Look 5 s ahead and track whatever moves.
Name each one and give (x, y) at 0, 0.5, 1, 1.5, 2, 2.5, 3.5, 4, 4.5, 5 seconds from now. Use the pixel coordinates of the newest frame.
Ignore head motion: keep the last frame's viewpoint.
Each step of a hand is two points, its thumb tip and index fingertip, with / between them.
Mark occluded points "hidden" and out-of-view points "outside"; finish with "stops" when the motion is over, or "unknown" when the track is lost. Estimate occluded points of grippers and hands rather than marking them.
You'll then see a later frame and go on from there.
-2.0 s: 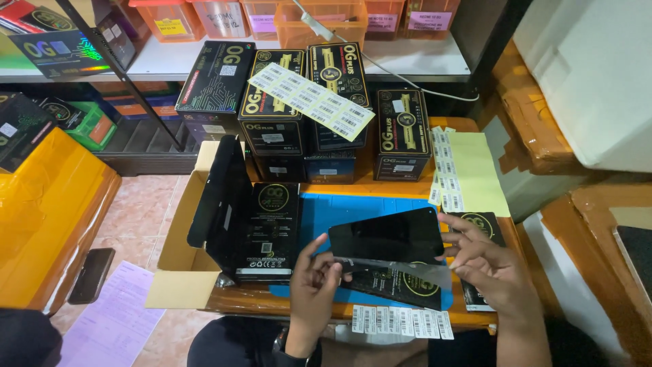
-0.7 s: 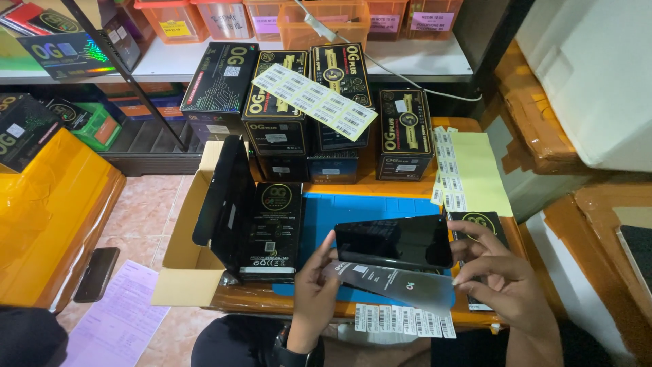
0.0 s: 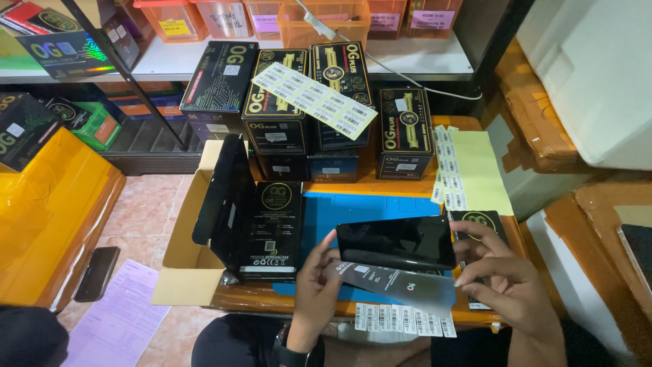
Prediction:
phone display panel with printed film: (395, 245) (394, 243) (394, 246) (395, 260) (393, 262) (393, 264) (398, 267) (399, 270) stops
left hand: (336, 269)/(332, 232) (340, 265)/(332, 233) (342, 265)/(326, 230) (347, 281)/(344, 236) (341, 267)/(353, 250) (335, 262)/(352, 258) (339, 263)/(355, 263) (339, 263)/(355, 262) (340, 264)/(356, 267) (341, 266)/(355, 271)
right hand: (461, 284)/(459, 281) (464, 272)/(459, 271) (471, 250)/(458, 247) (461, 267)/(454, 264) (459, 267)/(455, 262) (459, 262)/(455, 257) (459, 255)/(452, 252) (462, 251)/(458, 249) (465, 254)/(462, 251) (470, 264)/(467, 258)

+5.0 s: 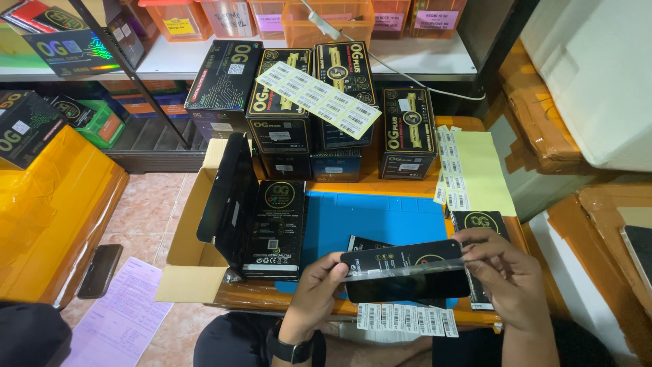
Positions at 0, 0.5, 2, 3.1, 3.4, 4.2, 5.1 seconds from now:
phone display panel with printed film: (404, 271) (409, 276) (389, 241) (364, 241) (336, 241) (374, 266) (379, 262)
left hand: (343, 265)/(356, 270) (359, 270)/(369, 278) (360, 276)/(356, 239) (365, 289)/(355, 235) (338, 268)/(348, 237) (365, 289)/(378, 264) (367, 288)/(358, 248)
right hand: (471, 264)/(469, 257) (472, 256)/(472, 249) (442, 262)/(442, 206) (368, 289)/(363, 245) (362, 307)/(347, 261) (382, 284)/(379, 257) (388, 284)/(386, 279)

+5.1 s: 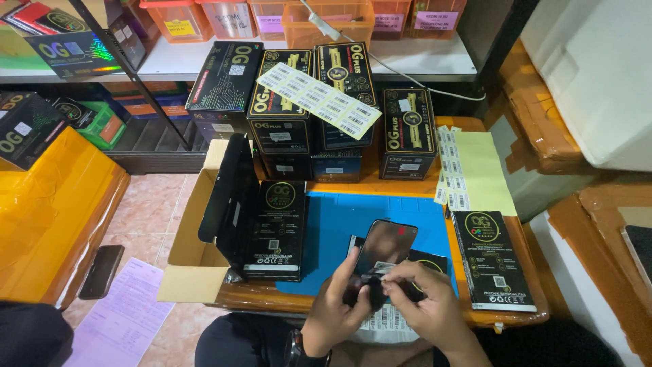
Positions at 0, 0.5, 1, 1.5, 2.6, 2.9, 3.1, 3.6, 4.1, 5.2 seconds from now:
phone display panel with printed film: (379, 263) (378, 262) (364, 254) (364, 256) (383, 265) (383, 265) (386, 266) (386, 268) (387, 268) (373, 263)
small white barcode sticker: (451, 322) (451, 322) (451, 322) (452, 319) (402, 269) (400, 261) (392, 262) (389, 262) (396, 263) (380, 253)
left hand: (368, 289)/(359, 249) (364, 284)/(371, 267) (354, 278)/(354, 261) (355, 279)/(355, 263) (368, 286)/(378, 271) (367, 287)/(374, 274) (370, 289)/(378, 276) (368, 292)/(380, 276) (373, 289)/(385, 275) (358, 284)/(366, 271)
right hand: (388, 285)/(387, 280) (405, 277)/(399, 269) (466, 324)/(448, 315) (469, 327)/(451, 328) (405, 275)/(431, 293) (399, 265)/(423, 284) (393, 267)/(416, 286) (391, 267)/(415, 286) (387, 264)/(419, 284) (397, 263)/(425, 226)

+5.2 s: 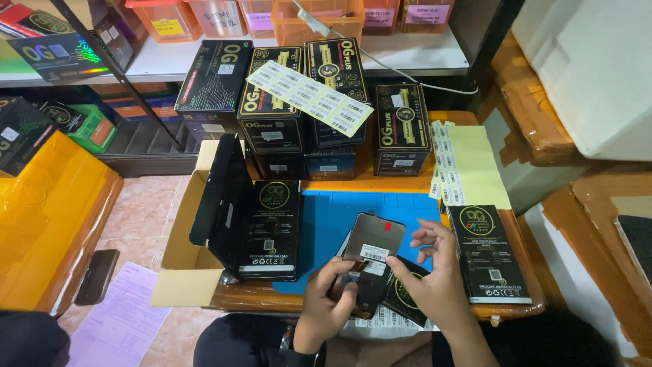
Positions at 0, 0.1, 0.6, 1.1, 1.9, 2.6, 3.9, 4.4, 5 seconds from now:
phone display panel with printed film: (368, 262) (365, 259) (353, 240) (409, 250) (508, 231) (444, 236) (367, 286) hidden hidden
black OG screen sleeve: (400, 291) (400, 291) (400, 291) (400, 291) (393, 273) (417, 303) (349, 301) (361, 289) (509, 247)
small white barcode sticker: (374, 252) (371, 248) (357, 229) hidden hidden hidden hidden hidden hidden
left hand: (352, 283)/(361, 270) (351, 280)/(356, 257) (351, 269)/(317, 230) (396, 288)/(387, 253) (444, 303)/(440, 239) (450, 318)/(392, 246) (378, 310)/(331, 252) (360, 306)/(293, 253) (378, 295)/(374, 270)
right hand: (392, 261)/(418, 223) (390, 262)/(412, 227) (365, 281)/(369, 245) (388, 286)/(387, 254) (514, 252)/(507, 224) (440, 259)/(437, 236) (374, 327)/(361, 271) (379, 305)/(361, 292) (506, 251)/(521, 227)

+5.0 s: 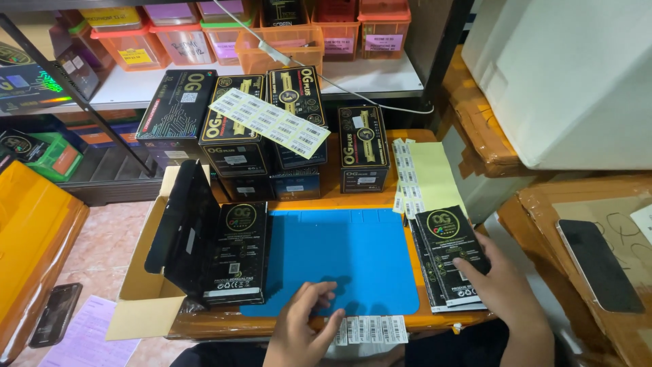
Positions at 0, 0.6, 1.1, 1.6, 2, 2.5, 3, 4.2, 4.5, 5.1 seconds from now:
black OG screen sleeve: (454, 255) (435, 262) (424, 260) (405, 288) stops
black OG screen sleeve: (236, 250) (236, 250) (236, 250) (253, 272) (302, 288) (354, 277) (360, 292) (343, 255) (327, 254) (342, 255)
phone display panel with orange flex cable: hidden hidden hidden hidden hidden hidden hidden (468, 237) (462, 237) (450, 241)
left hand: (341, 310)/(337, 285) (272, 310)/(250, 264) (262, 309)/(246, 269) (240, 310)/(238, 285) (275, 313)/(270, 307) (348, 316)/(310, 255) (346, 315)/(327, 268) (339, 293)/(301, 252) (336, 283)/(299, 250) (319, 291)/(328, 273)
right hand: (457, 259)/(472, 235) (429, 262)/(465, 224) (420, 275)/(453, 231) (420, 258)/(439, 228) (393, 272)/(385, 245) (411, 272)/(405, 268) (396, 294)/(382, 282) (509, 234)/(504, 239) (503, 234)/(499, 240) (491, 236)/(489, 232)

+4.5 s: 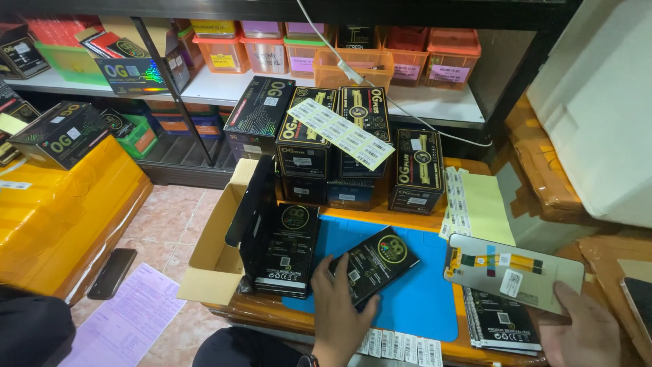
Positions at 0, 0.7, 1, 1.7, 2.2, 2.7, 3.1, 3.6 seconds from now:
black OG screen sleeve: (373, 265) (390, 268) (377, 261) (388, 229) stops
phone display panel with orange flex cable: (513, 275) (500, 277) (495, 278) (422, 332) (370, 273) (377, 277) stops
left hand: (377, 295)/(345, 256) (361, 299)/(373, 283) (364, 296)/(375, 283) (391, 353)/(411, 318) (368, 299)/(366, 271) (377, 302)/(383, 275) (383, 309)/(390, 286) (381, 305)/(387, 283)
right hand: (561, 280)/(555, 286) (548, 279)/(544, 275) (545, 282)/(534, 278) (448, 303)/(434, 293) (390, 306)/(384, 292) (391, 304)/(387, 293) (387, 305)/(388, 306) (384, 314)/(382, 304)

